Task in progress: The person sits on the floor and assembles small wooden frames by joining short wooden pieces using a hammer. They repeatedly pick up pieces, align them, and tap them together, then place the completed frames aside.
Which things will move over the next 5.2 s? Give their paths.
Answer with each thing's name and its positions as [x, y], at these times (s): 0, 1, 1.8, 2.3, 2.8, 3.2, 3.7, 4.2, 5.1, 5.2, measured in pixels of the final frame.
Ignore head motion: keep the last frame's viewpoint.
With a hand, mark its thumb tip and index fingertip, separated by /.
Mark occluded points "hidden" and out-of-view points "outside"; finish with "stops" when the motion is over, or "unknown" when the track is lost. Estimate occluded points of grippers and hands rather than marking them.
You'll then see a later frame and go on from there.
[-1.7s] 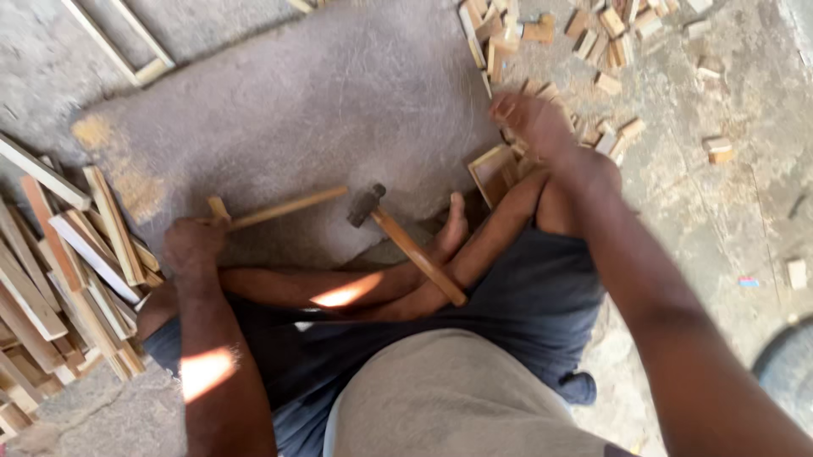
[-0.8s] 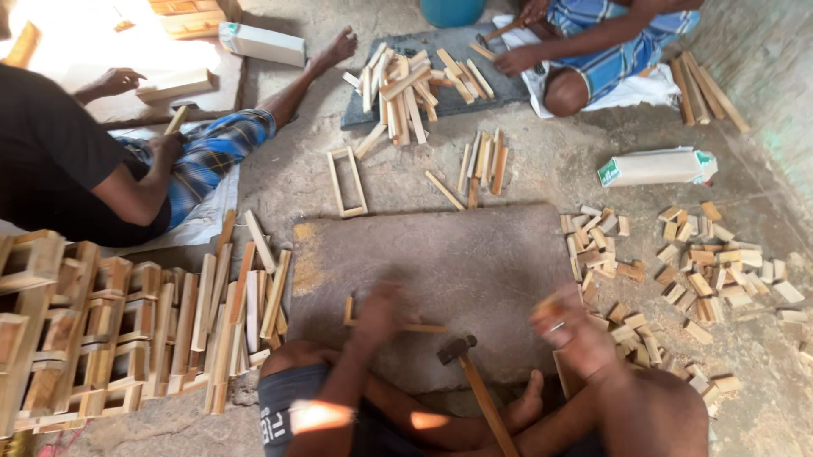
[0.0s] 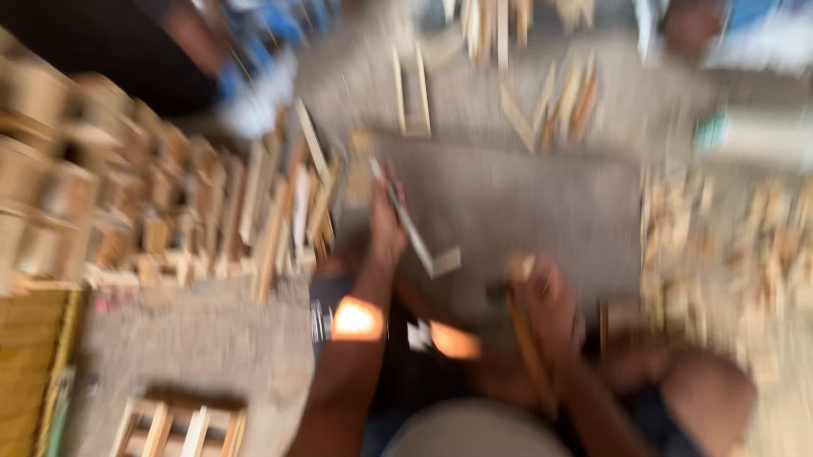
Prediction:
wooden-handled hammer: [526, 340] [526, 340] [526, 340] [612, 303] [571, 319] [627, 403] stops
wooden slat with an end block: [408, 225] [485, 218] [626, 237] [549, 233] [503, 231] [474, 271] [476, 245] stops
small wooden block: [521, 268] [499, 234] [609, 244] [551, 243] [528, 238] [522, 274] [529, 248] stops
pale wooden slat: hidden hidden hidden hidden hidden hidden [290, 208] [280, 215] [505, 261] [480, 262]
left hand: [375, 175]/[386, 165] [466, 255]/[469, 234] [467, 255]/[472, 237] [470, 257]/[469, 238] [480, 247]/[479, 221] [395, 244]/[389, 241] [328, 240]/[299, 217] [285, 231]/[268, 222] [520, 282]/[516, 258] [496, 277]/[491, 259]
right hand: [519, 276]/[520, 272] [468, 255]/[472, 236] [475, 282]/[495, 252] [527, 324]/[541, 312] [531, 342]/[537, 324] [526, 310]/[528, 298] [535, 339]/[539, 334] [774, 220]/[677, 210] [570, 322]/[559, 304] [610, 303]/[579, 296]

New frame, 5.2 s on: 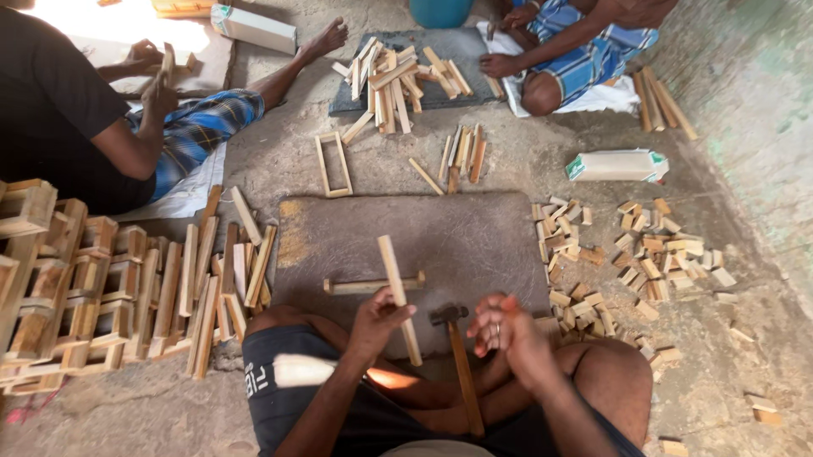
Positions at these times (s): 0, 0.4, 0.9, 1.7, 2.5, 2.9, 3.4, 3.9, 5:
wooden-handled hammer: [461, 363] [461, 363] [461, 363] [461, 363] [454, 333] [456, 336] [491, 295] [463, 335] [462, 314]
wooden slat with an end block: [373, 284] [373, 284] [373, 284] [373, 284] [366, 279] [367, 281] [362, 281] [362, 260] [380, 280]
small wooden block: [420, 278] [420, 278] [420, 278] [420, 278] [413, 276] [414, 275] [408, 282] [400, 288] hidden
pale wooden slat: [400, 301] [362, 302] [404, 274] [410, 331] [361, 279] [362, 280] [359, 281] [362, 255] [373, 287]
left hand: [414, 310]/[410, 296] [372, 306]/[368, 289] [417, 289]/[413, 271] [460, 340]/[453, 285] [411, 285]/[410, 267] [410, 284]/[407, 267] [407, 286]/[402, 243] [322, 230]/[332, 221] [417, 297]/[416, 281]
right hand: [501, 308]/[477, 309] [583, 206]/[543, 224] [421, 331]/[420, 326] [457, 341]/[461, 326] [436, 345]/[451, 331] [439, 345]/[439, 349] [455, 318]/[462, 307] [459, 364]/[466, 368] [454, 336]/[456, 341]

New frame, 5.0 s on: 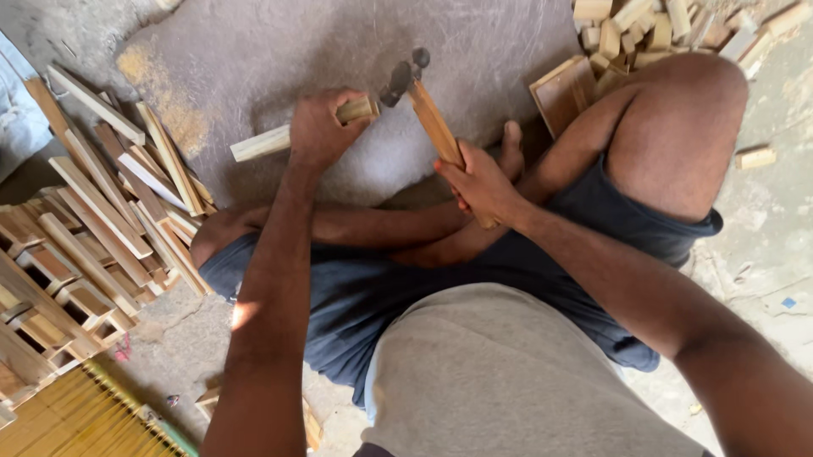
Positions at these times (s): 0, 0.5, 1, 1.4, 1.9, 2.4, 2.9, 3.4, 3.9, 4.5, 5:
wooden-handled hammer: [436, 131] [405, 128] [435, 97] [421, 191] stops
wooden slat with an end block: [305, 129] [301, 144] [300, 144] [332, 194] [140, 447] outside outside stops
small wooden block: hidden hidden hidden [403, 267] [238, 395] hidden hidden hidden hidden hidden hidden
pale wooden slat: [306, 136] [303, 149] [304, 149] [373, 176] [132, 426] outside outside stops
pale wooden slat with reddish grain: hidden hidden hidden hidden hidden hidden hidden [59, 230] [226, 159] [250, 149] [236, 140]
small pale wooden block: hidden hidden hidden hidden hidden hidden hidden hidden hidden outside [475, 49]
left hand: [370, 123]/[360, 99] [371, 131]/[335, 64] [374, 127]/[344, 74] [283, 141]/[283, 109] [142, 408]/[144, 432] outside [178, 302]/[166, 309] [80, 247]/[93, 232] [193, 148]/[213, 118] [224, 131]/[243, 116] [206, 128]/[218, 101]
right hand: [434, 166]/[441, 164] [429, 163]/[434, 143] [451, 152]/[463, 142] [381, 244]/[373, 190] [297, 305]/[280, 285] [356, 227]/[344, 214] [400, 224]/[413, 220] [478, 200]/[483, 196] [439, 190]/[433, 180] outside/[673, 14] [484, 55]/[469, 20]

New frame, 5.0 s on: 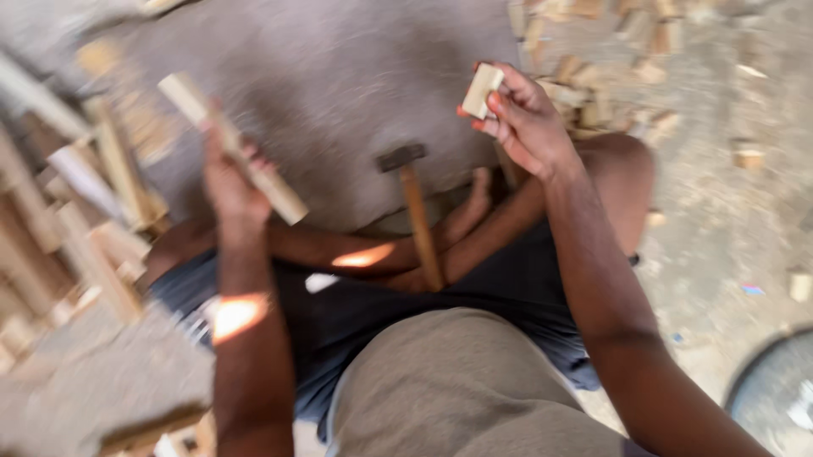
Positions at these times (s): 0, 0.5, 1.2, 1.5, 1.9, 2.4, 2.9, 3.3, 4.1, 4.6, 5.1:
wooden-handled hammer: [417, 213] [417, 213] [417, 213] [417, 213] [417, 213] [417, 213] [397, 215] [423, 165] [425, 218] stops
pale wooden slat with reddish grain: [232, 149] [210, 144] [215, 160] [228, 170] [232, 171] [247, 180] [247, 183] [251, 179] [308, 172] [295, 176] [291, 146]
small pale wooden block: [481, 90] [306, 148] [312, 151] [316, 154] [311, 150] [310, 155] [310, 162] [316, 157] [243, 164] [229, 167] [253, 178]
left hand: [205, 133]/[218, 109] [179, 123]/[167, 92] [298, 140]/[287, 113] [302, 152]/[307, 131] [302, 156]/[290, 128] [315, 167]/[303, 141] [316, 165]/[304, 147] [320, 167]/[309, 148] [243, 172]/[226, 178] [238, 173]/[216, 173] [304, 148]/[296, 131]
right hand: [490, 95]/[478, 68] [311, 165]/[310, 147] [322, 163]/[309, 141] [317, 168]/[316, 153] [316, 163]/[308, 143] [315, 166]/[312, 149] [380, 193]/[394, 176] [407, 215]/[414, 186] [545, 105]/[541, 102] [562, 40]/[560, 39] [432, 134]/[431, 111]

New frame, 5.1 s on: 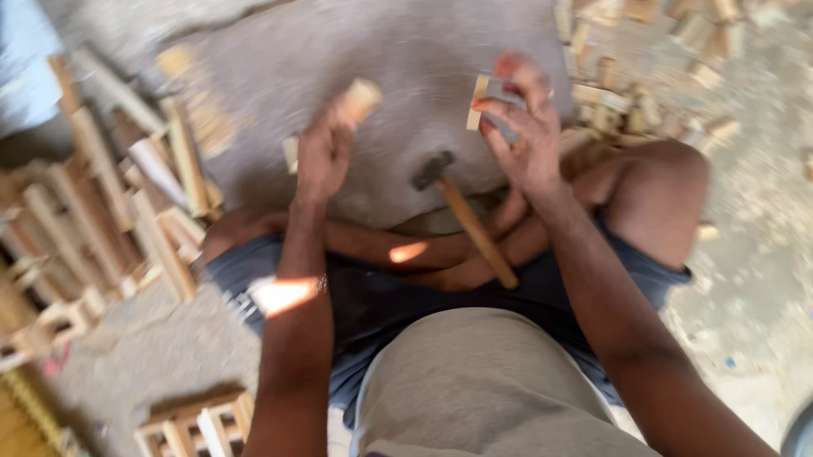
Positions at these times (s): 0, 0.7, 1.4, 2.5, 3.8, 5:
wooden-handled hammer: [466, 217] [466, 217] [425, 171] [467, 222] [485, 236] [443, 205]
pale wooden slat with reddish grain: [330, 124] [292, 152] [297, 156] [336, 154] [336, 154] [323, 161]
small pale wooden block: [291, 154] [225, 171] [231, 172] [271, 165] [271, 165] [251, 176]
small wooden block: [478, 103] [357, 137] [360, 140] [398, 139] [398, 139] [390, 142]
yellowish wooden slat: [187, 156] [187, 156] [187, 156] [187, 156] [405, 207] [318, 154]
left hand: [342, 127]/[336, 110] [362, 147]/[355, 120] [361, 149]/[351, 130] [231, 142]/[233, 139] [464, 212]/[466, 168] [390, 152]/[384, 129]
right hand: [474, 120]/[476, 95] [365, 147]/[361, 133] [437, 201]/[447, 186] [447, 228]/[459, 205] [473, 199]/[480, 179] [437, 213]/[442, 205]

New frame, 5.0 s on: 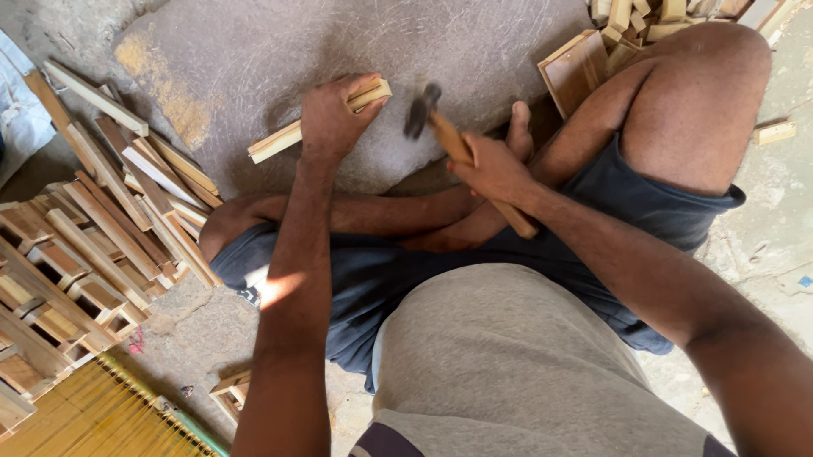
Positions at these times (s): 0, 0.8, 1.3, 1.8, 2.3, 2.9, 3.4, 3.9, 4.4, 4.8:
wooden-handled hammer: [457, 150] [433, 98] [480, 118] [479, 95] [440, 134] [410, 118] [421, 100] [273, 145] [487, 158] [477, 162]
pale wooden slat with reddish grain: [320, 126] [326, 117] [321, 131] [301, 122] [308, 120] [302, 122] [305, 117] [349, 97] [327, 129] [200, 306]
yellowish wooden slat: [318, 118] [324, 109] [318, 118] [304, 130] [308, 129] [303, 130] [307, 124] [342, 90] [322, 121] [211, 267]
left hand: [387, 101]/[376, 76] [391, 102]/[358, 29] [255, 134]/[237, 119] [370, 111]/[357, 89] [367, 110]/[358, 84] [374, 109]/[354, 91] [372, 109]/[341, 62] [427, 80]/[402, 59] [349, 112]/[329, 71] [179, 314]/[172, 322]
right hand: [451, 160]/[456, 150] [441, 126]/[448, 102] [464, 139]/[478, 142] [454, 124]/[457, 127] [424, 147]/[428, 152] [426, 138]/[432, 108] [434, 130]/[442, 107] [310, 157]/[302, 128] [481, 191]/[487, 176] [482, 167]/[489, 141]

